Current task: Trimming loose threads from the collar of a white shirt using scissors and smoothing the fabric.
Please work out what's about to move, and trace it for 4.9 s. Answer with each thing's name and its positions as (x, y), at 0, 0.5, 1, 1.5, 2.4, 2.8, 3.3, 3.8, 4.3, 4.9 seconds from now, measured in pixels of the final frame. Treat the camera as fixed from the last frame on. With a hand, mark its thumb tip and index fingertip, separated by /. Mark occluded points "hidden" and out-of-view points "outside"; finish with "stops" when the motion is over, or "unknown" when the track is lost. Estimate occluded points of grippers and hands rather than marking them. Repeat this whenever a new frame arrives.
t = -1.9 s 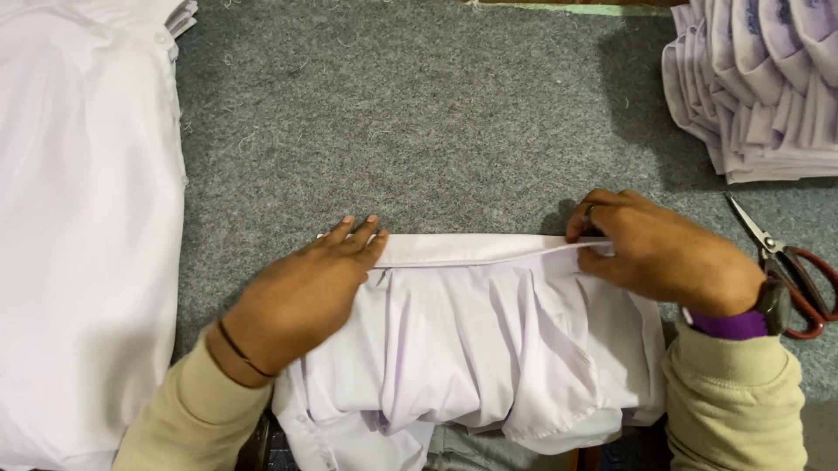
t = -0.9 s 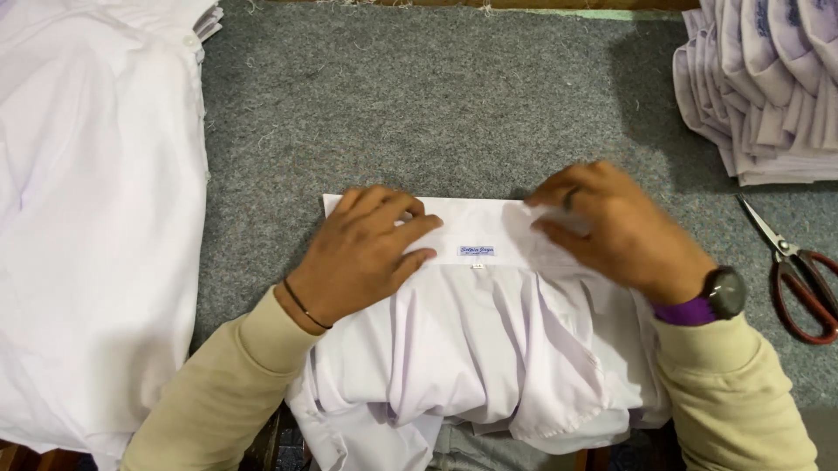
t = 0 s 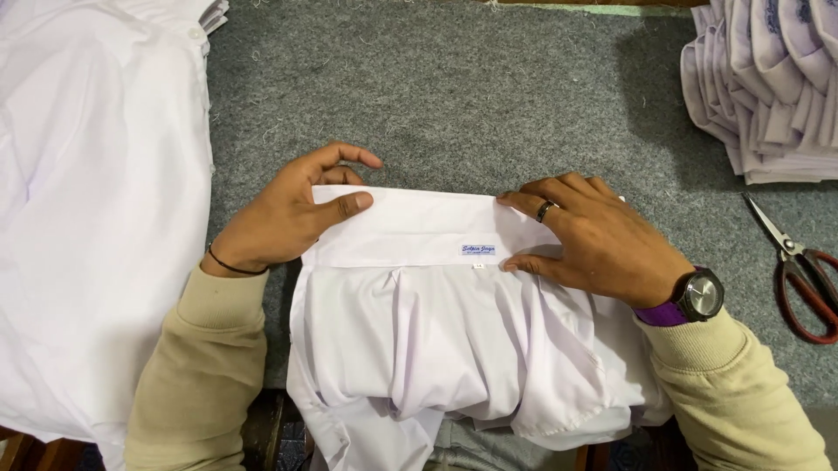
white collared shirt: (479, 327) (473, 330) (487, 328) (474, 303) (478, 293) (476, 300) (474, 306) (475, 307) (472, 308) (471, 316)
left hand: (370, 198)/(380, 168) (361, 196)/(366, 146) (365, 192)/(358, 138) (364, 167)/(348, 124) (337, 201)/(341, 163) (329, 183)/(333, 155) (335, 177)/(334, 161) (338, 177)/(344, 194) (339, 193)/(336, 184) (455, 245)/(457, 187)
right hand: (507, 270)/(503, 197) (543, 274)/(533, 233) (603, 233)/(587, 184) (617, 161)/(625, 141) (643, 193)/(643, 157) (639, 180)/(639, 163) (621, 186)/(626, 177) (611, 182)/(614, 174) (596, 189)/(598, 173) (492, 233)/(479, 181)

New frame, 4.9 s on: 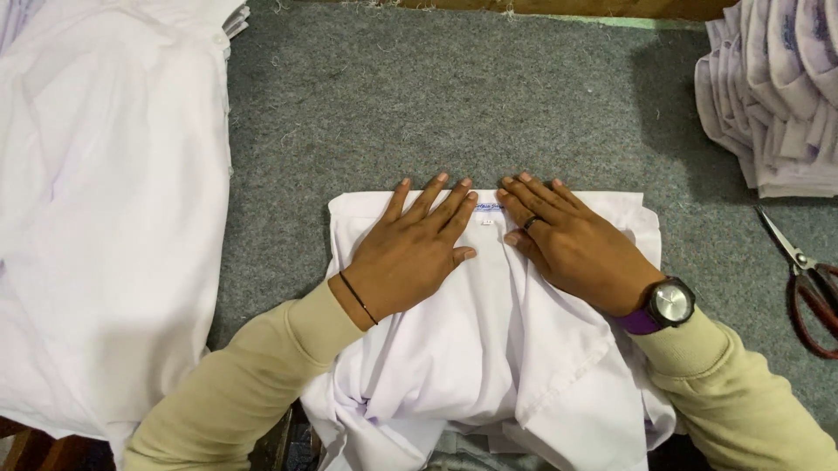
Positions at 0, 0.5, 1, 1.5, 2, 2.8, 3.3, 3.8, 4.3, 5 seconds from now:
left hand: (472, 253)/(475, 196) (467, 255)/(472, 194) (443, 213)/(447, 187) (462, 216)/(461, 188) (534, 207)/(524, 205) (422, 184)/(353, 204) (401, 211)/(370, 198) (361, 207)/(365, 198) (366, 190)/(360, 176) (474, 267)/(482, 204)
right hand: (509, 242)/(497, 190) (524, 231)/(514, 175) (582, 213)/(582, 196) (562, 212)/(556, 198) (573, 217)/(571, 205) (608, 198)/(655, 217) (589, 203)/(617, 201) (593, 204)/(622, 204) (593, 204)/(618, 207) (556, 202)/(549, 177)

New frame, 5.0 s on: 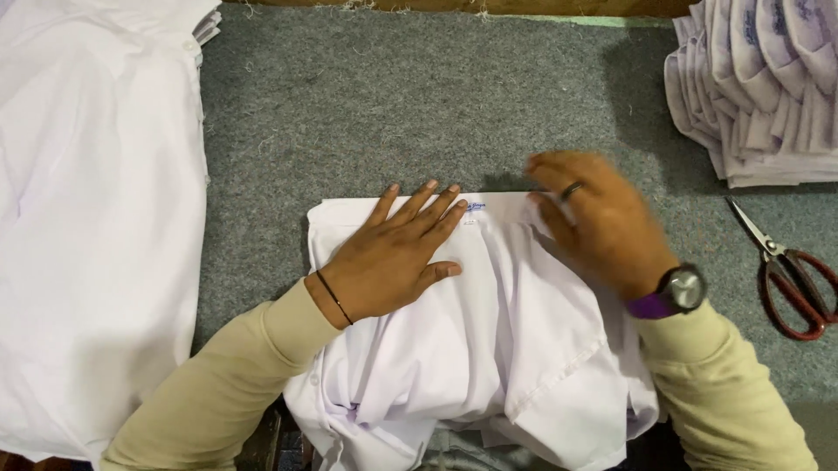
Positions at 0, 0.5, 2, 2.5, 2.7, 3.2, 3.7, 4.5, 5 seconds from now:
left hand: (457, 268)/(463, 205) (399, 253)/(399, 193) (407, 222)/(411, 202) (344, 215)/(355, 209) (342, 212)/(356, 207) (434, 221)/(424, 217) (421, 231)/(420, 225) (417, 255)/(446, 221) (420, 255)/(428, 237)
right hand: (535, 201)/(527, 176) (541, 230)/(523, 194) (524, 217)/(525, 193) (526, 217)/(521, 198) (530, 214)/(531, 196) (500, 222)/(502, 201) (511, 253)/(510, 223) (488, 233)/(484, 223) (485, 232)/(481, 224)

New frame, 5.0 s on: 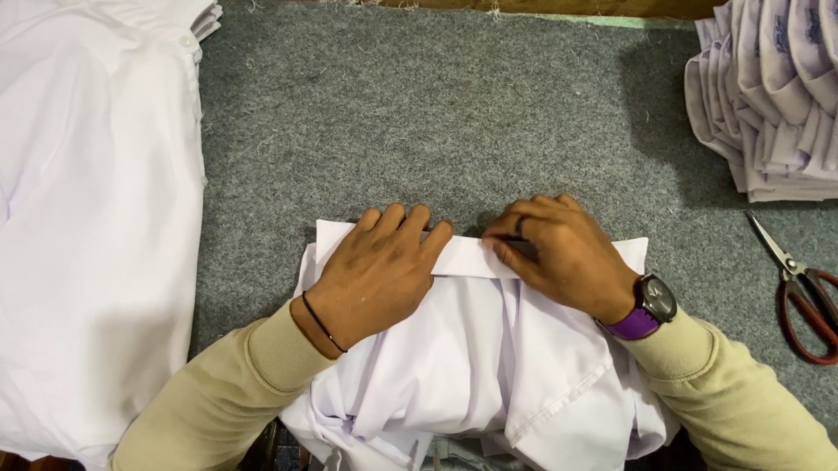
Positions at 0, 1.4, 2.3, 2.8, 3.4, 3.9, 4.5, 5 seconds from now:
white collared shirt: (477, 347) (475, 328) (472, 325) (473, 322) (483, 317) (482, 288) stops
left hand: (421, 265)/(430, 246) (422, 197)/(418, 154) (337, 159)/(347, 143) (325, 200)/(320, 141) (328, 213)/(347, 196) (314, 140)/(320, 116) (329, 142)/(317, 126) (339, 142)/(326, 143)
right hand: (489, 245)/(486, 236) (535, 204)/(536, 152) (590, 173)/(583, 156) (597, 226)/(598, 139) (635, 168)/(634, 165) (659, 137)/(650, 118) (633, 144)/(642, 136) (624, 154)/(642, 142)

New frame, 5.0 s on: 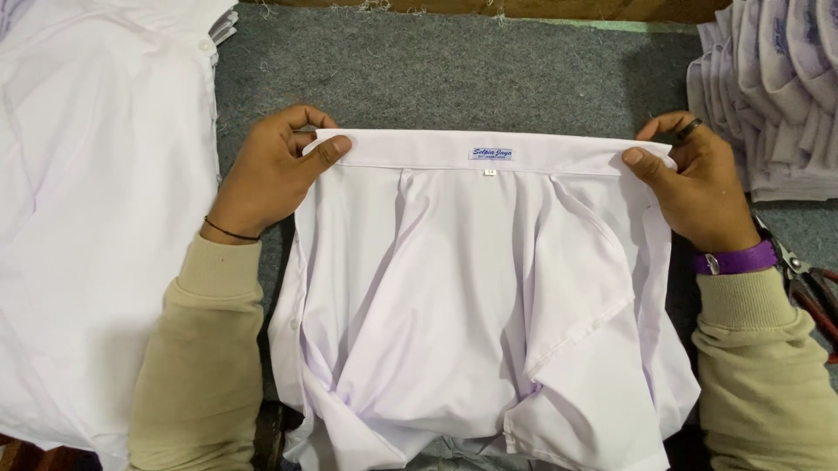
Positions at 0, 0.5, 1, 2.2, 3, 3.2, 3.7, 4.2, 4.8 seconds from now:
white collared shirt: (486, 290) (486, 292) (482, 307) (482, 326) (476, 304) stops
left hand: (347, 141)/(334, 143) (351, 165)/(348, 159) (377, 187)/(383, 155) (445, 199)/(449, 198) (344, 164)/(348, 178) (334, 161)/(345, 160) (336, 162)/(344, 153) (337, 175)/(344, 155) (330, 165)/(346, 151)
right hand: (624, 154)/(642, 142) (616, 178)/(632, 156) (582, 199)/(566, 162) (501, 212)/(506, 201) (609, 173)/(616, 172) (618, 173)/(619, 169) (607, 180)/(608, 174) (617, 175)/(615, 177) (616, 173)/(615, 176)

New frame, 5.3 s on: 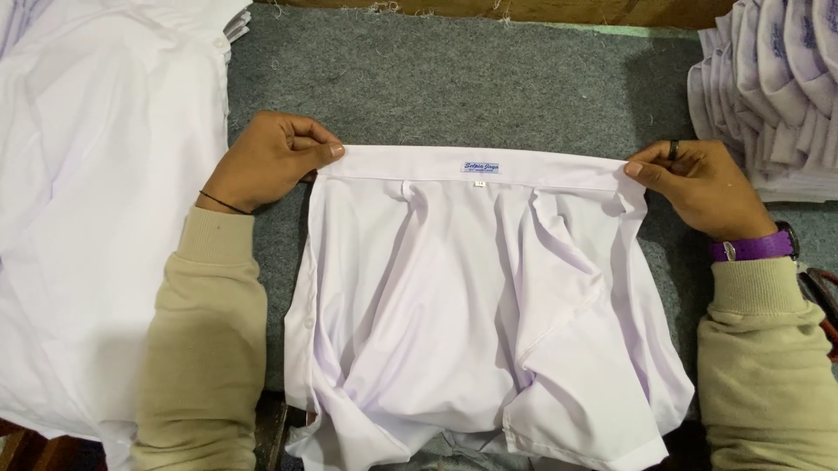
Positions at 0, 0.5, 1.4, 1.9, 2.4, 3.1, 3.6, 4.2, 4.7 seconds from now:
left hand: (342, 149)/(345, 153) (358, 166)/(359, 153) (357, 163)/(358, 153) (356, 164)/(358, 150) (357, 163)/(360, 151) (357, 165)/(359, 151) (358, 165)/(359, 152) (357, 164)/(360, 151) (356, 158)/(359, 143)
right hand: (628, 168)/(622, 172) (643, 148)/(625, 163) (650, 193)/(643, 206) (632, 196)/(641, 189) (657, 173)/(645, 185) (637, 189)/(642, 178) (642, 185)/(645, 180) (644, 178)/(643, 184) (650, 177)/(641, 182)

